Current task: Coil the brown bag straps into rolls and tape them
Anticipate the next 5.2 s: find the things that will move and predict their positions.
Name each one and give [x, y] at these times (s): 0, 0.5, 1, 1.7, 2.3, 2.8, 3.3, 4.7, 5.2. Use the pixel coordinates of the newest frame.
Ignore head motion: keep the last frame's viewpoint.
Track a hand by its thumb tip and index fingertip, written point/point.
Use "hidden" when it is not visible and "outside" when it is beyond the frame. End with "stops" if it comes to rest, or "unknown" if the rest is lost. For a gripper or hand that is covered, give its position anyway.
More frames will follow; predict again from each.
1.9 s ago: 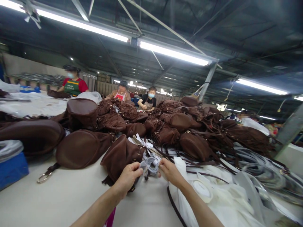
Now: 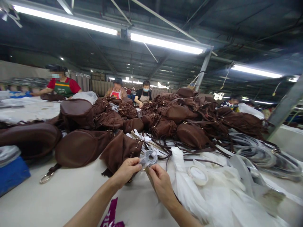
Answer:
gray wrapped strap coil: [144, 163] [146, 167] [132, 160] [140, 163] [140, 163] [141, 164] [141, 167] [138, 164] [135, 161]
tan cardboard strip: [151, 178] [150, 179] [143, 166] [156, 195] [156, 195] [156, 195] [156, 195] [145, 176] [142, 176]
left hand: [145, 166]/[143, 170] [144, 171]/[147, 173] [136, 158]/[133, 162] [139, 165]/[140, 169] [142, 166]/[140, 168] [141, 165]/[138, 169] [141, 168]/[138, 170] [137, 165]/[135, 167] [136, 164]/[136, 163]
right hand: [148, 168]/[148, 174] [147, 166]/[147, 172] [149, 176]/[147, 179] [142, 166]/[142, 171] [143, 163]/[141, 168] [143, 161]/[142, 166] [144, 175]/[148, 172] [146, 169]/[147, 172] [146, 175]/[137, 167]

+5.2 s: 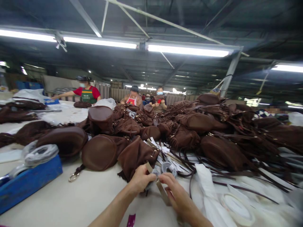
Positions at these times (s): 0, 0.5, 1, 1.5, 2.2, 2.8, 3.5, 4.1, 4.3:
gray wrapped strap coil: [155, 173] [154, 178] [159, 181] [158, 179] [159, 183] [162, 180] [161, 174] [164, 180] [167, 178]
tan cardboard strip: [163, 192] [171, 204] [181, 217] stops
right hand: [167, 192]/[156, 180] [161, 186]/[156, 189] [162, 182]/[160, 187] [161, 177]/[159, 183] [161, 177]/[160, 183] [163, 175]/[163, 179] [164, 178]/[167, 174] [163, 181]/[169, 185] [163, 180]/[170, 184]

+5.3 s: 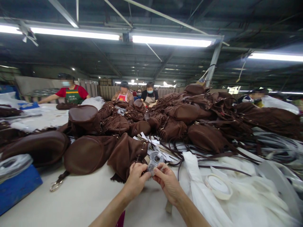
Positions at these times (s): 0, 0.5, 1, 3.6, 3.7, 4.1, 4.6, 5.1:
gray wrapped strap coil: [152, 168] [149, 166] [148, 167] hidden hidden hidden [145, 179] [145, 179]
left hand: [150, 173]/[149, 178] [148, 174]/[148, 176] [148, 174]/[148, 176] outside outside outside [139, 175]/[136, 182] [146, 177]/[149, 180]

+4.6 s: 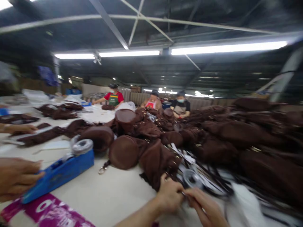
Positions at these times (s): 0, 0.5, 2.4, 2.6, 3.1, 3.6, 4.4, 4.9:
gray wrapped strap coil: [185, 197] [184, 196] hidden hidden hidden [191, 186] [191, 189] [191, 189]
left hand: [178, 190]/[175, 196] [184, 195]/[188, 200] unknown

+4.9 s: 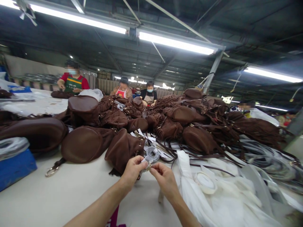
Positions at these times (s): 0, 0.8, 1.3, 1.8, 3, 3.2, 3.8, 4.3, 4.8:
gray wrapped strap coil: [146, 163] [145, 164] [146, 163] [146, 165] [148, 165] [148, 167] [147, 166] [147, 164] [153, 167]
left hand: [149, 163]/[145, 166] [148, 161]/[143, 165] [148, 161]/[145, 164] [150, 167]/[147, 165] [143, 165]/[146, 162] [142, 169]/[148, 162] [144, 164]/[144, 165] [143, 163]/[144, 164] [150, 170]/[154, 170]
right hand: [149, 167]/[150, 171] [145, 163]/[148, 166] [147, 165]/[145, 166] [151, 165]/[151, 170] [154, 166]/[155, 172] [155, 167]/[155, 172] [152, 165]/[153, 171] [151, 163]/[150, 173] [155, 163]/[152, 174]

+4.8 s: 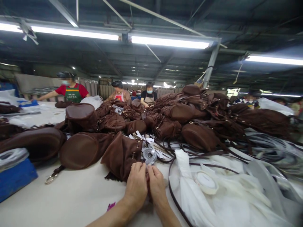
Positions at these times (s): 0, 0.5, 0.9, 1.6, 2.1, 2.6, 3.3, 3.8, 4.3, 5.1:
brown drawstring bag: [122, 156] [122, 156] [122, 156] [119, 155] [113, 156] [133, 142] [119, 160] [117, 161] [117, 164] [116, 166]
gray wrapped strap coil: [147, 169] [152, 174] [108, 203] [98, 207] [108, 166] [119, 123] outside stops
gray wrapped strap coil: [150, 155] [150, 155] [150, 155] [148, 173] [153, 179] stops
tan cardboard strip: hidden [161, 207] [164, 199] [157, 207] stops
left hand: [144, 173]/[148, 173] [148, 181]/[151, 170] [105, 200]/[121, 200] [102, 184]/[115, 176] [136, 169]/[142, 158] [110, 128]/[112, 122] [96, 178]/[112, 170] [110, 187]/[110, 197] [116, 191]/[112, 204] [110, 196]/[113, 201]
right hand: [148, 165]/[146, 176] [165, 183]/[159, 187] [162, 205]/[157, 208] [147, 172]/[145, 176] [127, 221]/[120, 221] [148, 177]/[145, 171] [135, 176]/[121, 167] [126, 179]/[130, 186] [109, 178]/[106, 184] [108, 178]/[99, 188]

